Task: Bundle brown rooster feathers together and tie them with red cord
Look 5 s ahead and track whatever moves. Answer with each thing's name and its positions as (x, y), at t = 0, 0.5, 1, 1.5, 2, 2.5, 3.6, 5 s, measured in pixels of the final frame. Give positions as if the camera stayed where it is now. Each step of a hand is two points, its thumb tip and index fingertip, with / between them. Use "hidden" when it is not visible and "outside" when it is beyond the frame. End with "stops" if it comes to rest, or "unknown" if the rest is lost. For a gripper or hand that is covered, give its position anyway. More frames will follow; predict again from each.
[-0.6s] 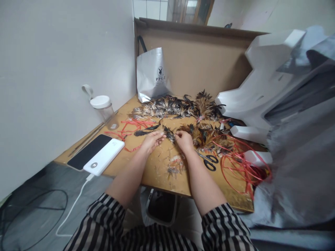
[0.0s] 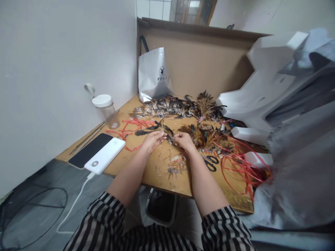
bunch of brown rooster feathers: (163, 128) (161, 126) (163, 127) (164, 130) (168, 133) (170, 131) (168, 130) (161, 127)
left hand: (164, 134)/(164, 133) (162, 132)/(162, 131) (164, 134)/(164, 133) (165, 138)/(166, 137) (167, 139)/(167, 138) (167, 138)/(168, 137) (168, 140)/(168, 142) (163, 136)/(163, 136)
right hand: (174, 139)/(174, 140) (173, 137)/(174, 137) (174, 138)/(174, 139) (176, 131)/(177, 132) (173, 130)/(174, 131) (170, 133)/(173, 137) (167, 135)/(168, 139) (170, 140)/(170, 142)

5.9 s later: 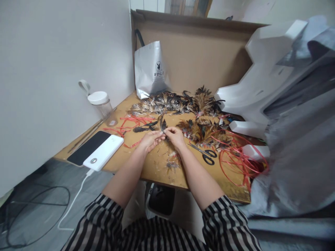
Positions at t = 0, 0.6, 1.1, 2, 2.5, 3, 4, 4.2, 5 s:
bunch of brown rooster feathers: (163, 125) (165, 126) (154, 122) (156, 122) (159, 123) (160, 124) (161, 125) (156, 123) (159, 125)
left hand: (163, 133)/(164, 133) (165, 135)/(165, 135) (156, 128)/(156, 129) (158, 129)/(158, 128) (161, 131)/(162, 131) (162, 132)/(163, 132) (164, 133)/(163, 135) (160, 130)/(160, 131) (163, 133)/(163, 133)

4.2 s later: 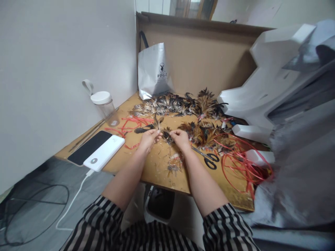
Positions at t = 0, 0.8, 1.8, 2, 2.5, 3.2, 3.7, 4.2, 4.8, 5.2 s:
bunch of brown rooster feathers: (158, 124) (161, 126) (158, 124) (161, 124) (163, 125) (165, 126) (164, 126) (161, 122) (151, 121) (156, 123)
left hand: (161, 131)/(161, 133) (164, 135)/(164, 135) (162, 131)/(162, 132) (164, 134)/(165, 134) (165, 134)/(165, 134) (166, 136)/(166, 136) (167, 136)/(166, 138) (163, 132)/(163, 135) (155, 128)/(154, 129) (160, 131)/(159, 132)

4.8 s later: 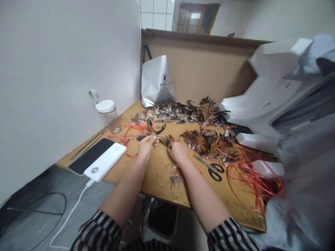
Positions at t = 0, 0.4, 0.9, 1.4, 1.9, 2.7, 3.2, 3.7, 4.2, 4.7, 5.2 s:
bunch of brown rooster feathers: (153, 130) (159, 132) (167, 136) (165, 135) (165, 136) (166, 137) (167, 139) (164, 134) (165, 133) (152, 129) (159, 131)
left hand: (158, 136)/(157, 137) (163, 140)/(162, 140) (170, 147)/(169, 147) (167, 144)/(166, 144) (168, 145)/(168, 145) (170, 147)/(169, 148) (169, 149)/(170, 148) (167, 144)/(167, 144) (168, 144)/(167, 145) (157, 136)/(158, 138) (164, 139)/(163, 141)
right hand: (170, 147)/(170, 149) (172, 140)/(173, 143) (171, 139)/(173, 141) (174, 140)/(173, 139) (171, 140)/(173, 142) (174, 138)/(174, 139) (173, 138)/(174, 138) (173, 139)/(172, 138) (171, 139)/(173, 143) stops

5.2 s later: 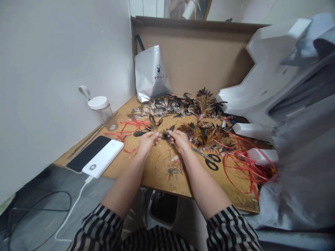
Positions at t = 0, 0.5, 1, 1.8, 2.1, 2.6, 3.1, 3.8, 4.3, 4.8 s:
bunch of brown rooster feathers: (155, 125) (159, 128) (161, 129) (163, 130) (164, 129) (158, 126) (158, 127) (158, 128) (162, 131) (165, 132)
left hand: (160, 133)/(160, 135) (164, 138)/(164, 138) (162, 138)/(162, 137) (167, 140)/(166, 141) (167, 140)/(166, 142) (162, 135)/(161, 138) (163, 136)/(161, 138) (163, 137)/(162, 138) (166, 140)/(165, 141) (167, 140)/(165, 142)
right hand: (168, 132)/(170, 135) (167, 132)/(168, 135) (167, 135)/(167, 136) (166, 136)/(167, 137) (166, 135)/(169, 137) (173, 137)/(174, 139) (172, 139)/(171, 139) (168, 140)/(169, 141) stops

